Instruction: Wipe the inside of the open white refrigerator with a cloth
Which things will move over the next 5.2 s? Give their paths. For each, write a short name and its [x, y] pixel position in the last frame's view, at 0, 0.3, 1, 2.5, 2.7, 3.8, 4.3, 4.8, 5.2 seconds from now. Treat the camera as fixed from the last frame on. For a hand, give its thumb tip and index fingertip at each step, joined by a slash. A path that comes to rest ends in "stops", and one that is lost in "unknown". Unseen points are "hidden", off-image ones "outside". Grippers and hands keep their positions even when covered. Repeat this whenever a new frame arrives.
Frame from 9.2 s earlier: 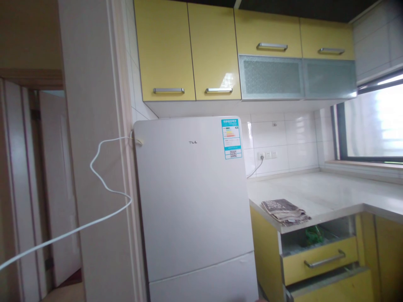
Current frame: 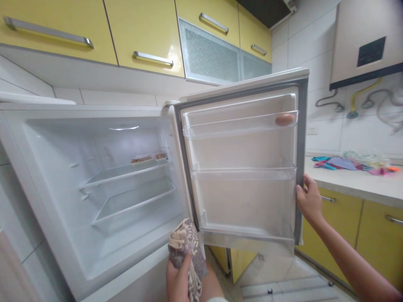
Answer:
brown patterned cloth: hidden hidden [227, 233] [226, 232] [227, 232] [273, 237] [249, 236] [229, 236] [258, 236]
right hand: [297, 185]/[303, 174] [293, 181]/[298, 171] [289, 178]/[293, 169] [219, 237]/[221, 228] [208, 237]/[212, 228] [261, 243]/[260, 234] [232, 240]/[233, 232] [212, 240]/[212, 231] [244, 242]/[238, 230]

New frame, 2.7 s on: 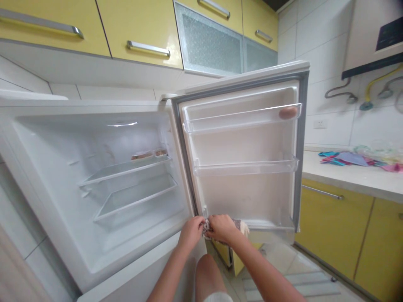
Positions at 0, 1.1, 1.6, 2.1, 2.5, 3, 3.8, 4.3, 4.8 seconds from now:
brown patterned cloth: [227, 229] [275, 235] [250, 233] [229, 233] [259, 234] [274, 235] [253, 230] [272, 229] [227, 228]
right hand: [208, 234]/[212, 225] [262, 241]/[261, 232] [232, 237]/[233, 230] [212, 238]/[212, 228] [245, 240]/[239, 227] [260, 237]/[253, 228] [240, 236]/[235, 224] [267, 231]/[261, 221] [219, 233]/[220, 222]

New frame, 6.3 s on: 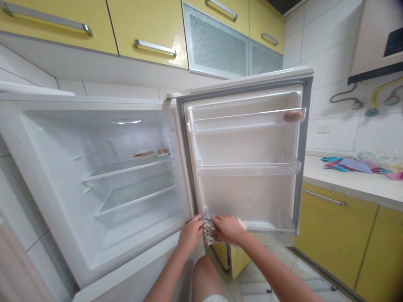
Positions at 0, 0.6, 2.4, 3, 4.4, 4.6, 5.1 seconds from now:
brown patterned cloth: [222, 231] [271, 230] [240, 231] [251, 231] [220, 190] [250, 184] [244, 188]
right hand: [216, 233]/[212, 223] [276, 226]/[263, 218] [240, 229]/[232, 226] [249, 231]/[240, 228] [224, 201]/[214, 192] [248, 193]/[245, 179] [239, 187]/[245, 176]

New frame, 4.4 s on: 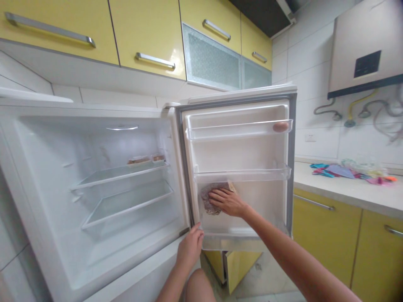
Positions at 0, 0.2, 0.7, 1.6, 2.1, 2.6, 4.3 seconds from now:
brown patterned cloth: [217, 196] [246, 190] [241, 194] [257, 194] [219, 216] hidden hidden
left hand: [200, 237]/[205, 238] [201, 236]/[205, 239] [202, 239]/[206, 235] [202, 243]/[205, 239] [202, 245]/[205, 236] [202, 247]/[206, 235] [206, 250]/[208, 237]
right hand: [221, 208]/[211, 199] [244, 199]/[241, 186] [236, 193]/[241, 182] [252, 202]/[247, 191] [220, 228]/[214, 227] unknown

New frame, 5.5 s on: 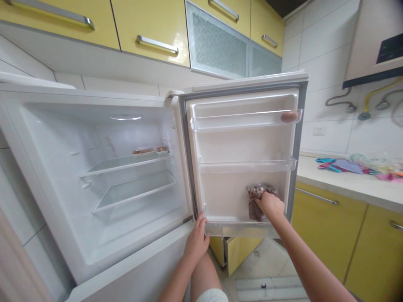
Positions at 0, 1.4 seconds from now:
brown patterned cloth: [261, 200] [237, 220]
right hand: [256, 198]/[261, 200] [229, 215]/[233, 218]

